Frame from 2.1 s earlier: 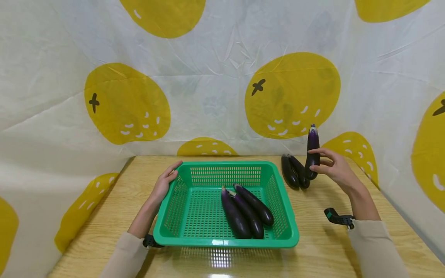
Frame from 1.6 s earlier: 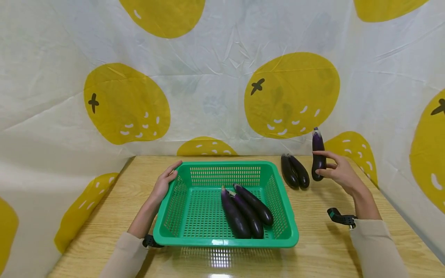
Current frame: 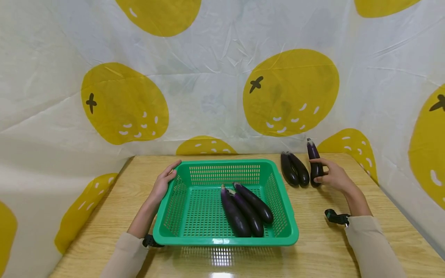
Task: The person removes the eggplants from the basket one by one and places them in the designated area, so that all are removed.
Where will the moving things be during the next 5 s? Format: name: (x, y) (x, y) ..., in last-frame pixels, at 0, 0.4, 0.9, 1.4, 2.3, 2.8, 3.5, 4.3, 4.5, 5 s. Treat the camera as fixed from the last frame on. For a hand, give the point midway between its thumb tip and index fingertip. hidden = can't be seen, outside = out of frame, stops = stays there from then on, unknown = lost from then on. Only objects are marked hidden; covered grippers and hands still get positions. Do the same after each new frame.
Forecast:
right hand: (318, 171) (318, 171) (317, 172) (319, 170) (318, 171) (318, 170) (318, 172) (320, 164) (317, 158) (303, 151)

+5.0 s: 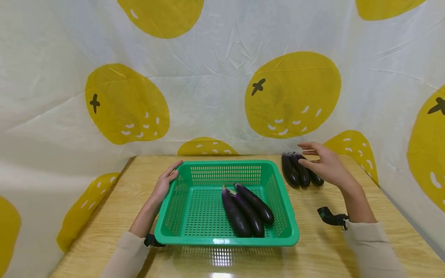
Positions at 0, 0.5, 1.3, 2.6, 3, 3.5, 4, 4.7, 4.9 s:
large plump purple eggplant: (235, 214) (235, 214) (235, 214) (235, 217) (234, 215) (230, 207) (231, 194) (245, 182) (249, 178)
right hand: (304, 152) (274, 154) (229, 182) (223, 217) (224, 213) (221, 205) (226, 190) (245, 177) (251, 174)

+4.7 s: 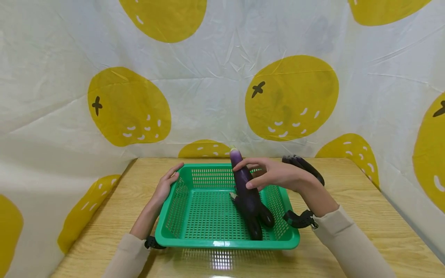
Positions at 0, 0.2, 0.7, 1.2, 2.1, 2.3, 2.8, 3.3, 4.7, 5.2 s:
large plump purple eggplant: (245, 185) (249, 180) (261, 170) (274, 165) (294, 159) (300, 158) (309, 155) (313, 158) (330, 162) (325, 166)
right hand: (245, 179) (251, 176) (268, 167) (282, 163) (298, 156) (304, 153) (320, 151) (322, 162) (336, 164) (335, 172)

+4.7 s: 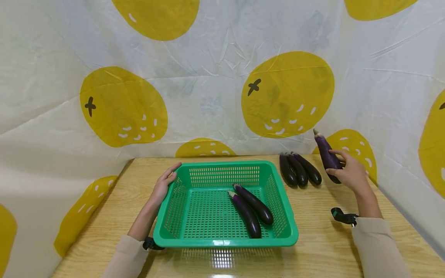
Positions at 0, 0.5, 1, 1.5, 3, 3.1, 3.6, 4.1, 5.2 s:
large plump purple eggplant: (329, 158) (324, 162) (321, 166) (321, 169) stops
right hand: (334, 161) (333, 168) (330, 171) (331, 174) (332, 163) (330, 160) (319, 148) (300, 147) (241, 175)

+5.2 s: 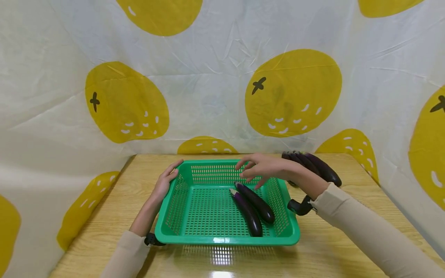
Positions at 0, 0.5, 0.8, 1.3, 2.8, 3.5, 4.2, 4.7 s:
glossy eggplant with pale stem: (248, 212) (248, 212) (247, 214) (247, 216) (239, 191) (254, 180) (271, 170) (282, 167)
right hand: (243, 173) (237, 189) (236, 200) (235, 214) (238, 184) (257, 173) (279, 166) (291, 164)

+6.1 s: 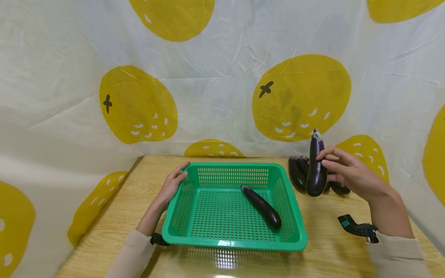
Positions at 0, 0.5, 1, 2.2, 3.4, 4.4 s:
glossy eggplant with pale stem: (317, 164) (318, 164) (318, 164) (324, 162) (348, 155) (364, 159)
right hand: (328, 163) (328, 162) (328, 163) (330, 163) (349, 162) (361, 162)

